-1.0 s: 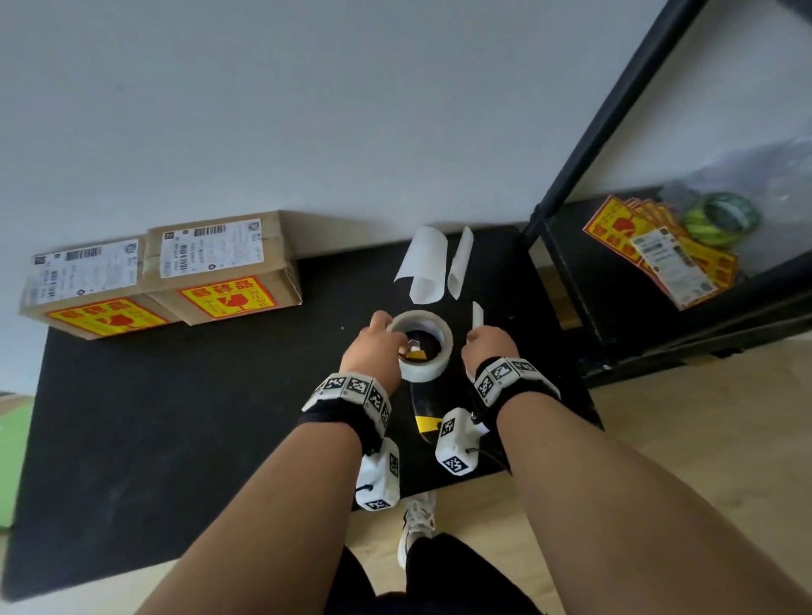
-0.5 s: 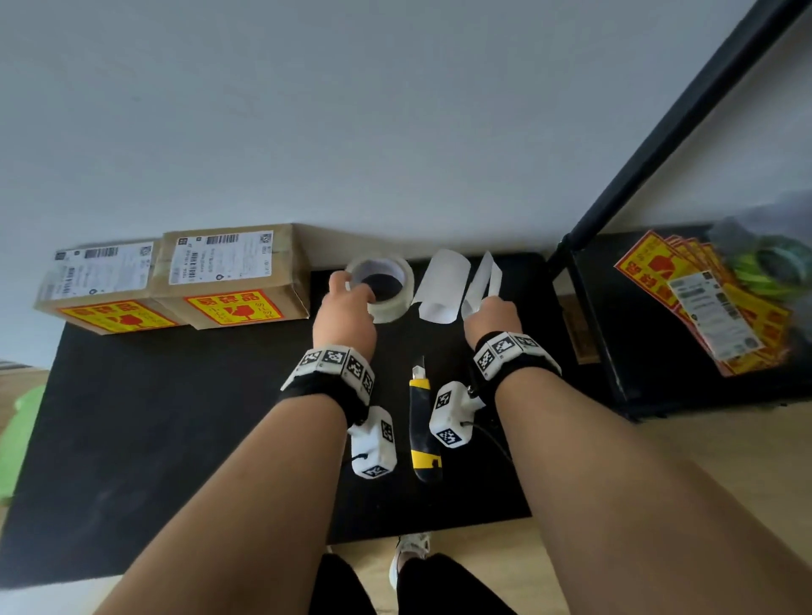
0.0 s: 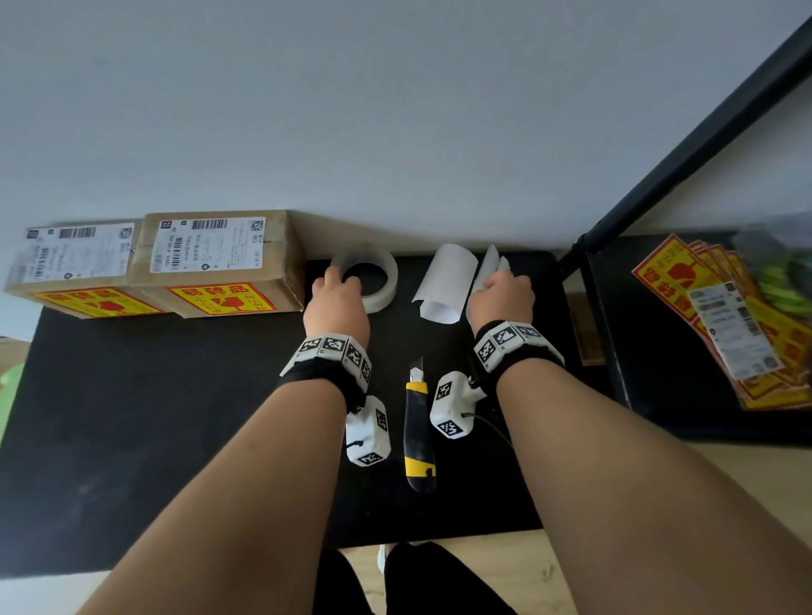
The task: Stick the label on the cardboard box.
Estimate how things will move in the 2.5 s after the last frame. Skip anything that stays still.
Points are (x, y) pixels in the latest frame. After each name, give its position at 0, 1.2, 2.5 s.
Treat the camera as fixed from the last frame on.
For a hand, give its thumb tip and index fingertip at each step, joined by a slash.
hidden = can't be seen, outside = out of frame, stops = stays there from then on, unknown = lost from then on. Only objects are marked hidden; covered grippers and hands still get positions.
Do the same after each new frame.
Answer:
narrow curled white backing paper: (504, 266) (497, 301) (497, 301)
yellow and black utility knife: (419, 429) (412, 381) (514, 277)
left hand: (350, 312)/(354, 289) (311, 369)/(324, 337) (423, 316)/(431, 299)
right hand: (493, 295)/(491, 286) (404, 384)/(406, 387) (519, 305)/(524, 271)

